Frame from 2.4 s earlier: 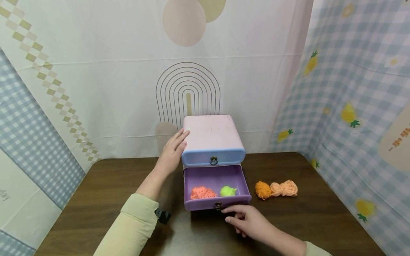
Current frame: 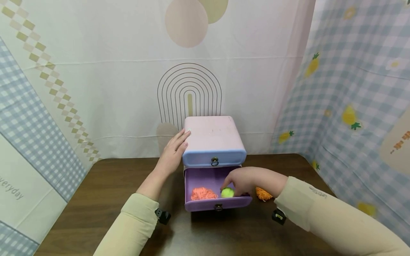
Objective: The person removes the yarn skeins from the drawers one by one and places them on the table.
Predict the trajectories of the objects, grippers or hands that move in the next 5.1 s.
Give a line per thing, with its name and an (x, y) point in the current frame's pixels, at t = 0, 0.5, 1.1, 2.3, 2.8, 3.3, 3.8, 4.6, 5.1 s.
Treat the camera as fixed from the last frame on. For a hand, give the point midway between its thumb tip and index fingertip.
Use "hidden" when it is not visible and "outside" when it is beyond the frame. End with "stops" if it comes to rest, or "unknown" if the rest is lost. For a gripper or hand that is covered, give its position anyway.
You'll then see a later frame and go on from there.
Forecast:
round neon green yarn ball: (227, 193) (228, 193) (229, 183) (268, 205) stops
right hand: (230, 193) (230, 193) (232, 184) (269, 204) (271, 207) (273, 203) (274, 195) (241, 181) (214, 185)

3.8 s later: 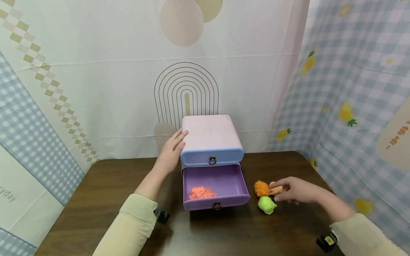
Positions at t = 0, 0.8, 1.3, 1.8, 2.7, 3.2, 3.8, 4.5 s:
coral pink yarn skein: (202, 193) (202, 193) (202, 193) (202, 193) (201, 193) (200, 194) (203, 187) (219, 173)
right hand: (272, 193) (238, 180) (212, 184) (207, 188) (205, 195) (205, 195) (207, 186) (224, 174)

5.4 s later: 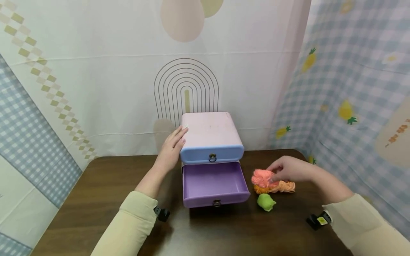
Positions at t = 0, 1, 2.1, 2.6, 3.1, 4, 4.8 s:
coral pink yarn skein: (265, 178) (286, 200) stops
right hand: (268, 178) (289, 200) (281, 190) (272, 198) (254, 208) (225, 211) (219, 209)

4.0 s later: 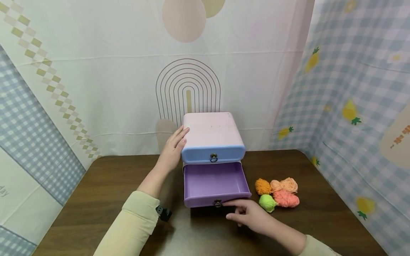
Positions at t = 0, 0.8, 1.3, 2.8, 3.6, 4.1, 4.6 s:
light purple drawer with ring pull: (217, 186) (216, 187) (215, 185) (212, 169) stops
right hand: (225, 211) (220, 209) (218, 205) (214, 179) (218, 185) stops

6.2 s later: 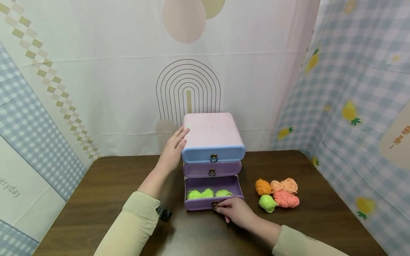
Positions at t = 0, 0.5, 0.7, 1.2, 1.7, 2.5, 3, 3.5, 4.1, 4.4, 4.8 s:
large neon green yarn skein: (201, 194) (201, 194) (201, 194) (201, 194) (201, 194) (201, 194) (201, 194) (201, 206) (201, 204) (202, 199) (210, 194)
right hand: (217, 209) (218, 218) (218, 221) (221, 225) (225, 223) (217, 197) (210, 204) (210, 206) (210, 203) (211, 197) (220, 193)

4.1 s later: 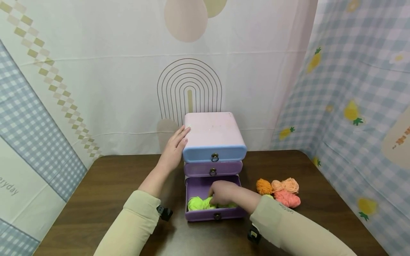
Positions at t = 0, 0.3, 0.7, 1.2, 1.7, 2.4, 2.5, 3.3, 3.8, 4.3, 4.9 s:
large neon green yarn skein: (201, 203) (203, 198) (210, 193) (239, 197) (268, 209) (295, 217) (295, 216) (294, 216) (294, 216) (294, 216) hidden
right hand: (211, 203) (212, 197) (221, 192) (249, 195) (278, 208) (304, 213) (304, 212) (305, 207) (291, 197) (252, 194) (229, 198)

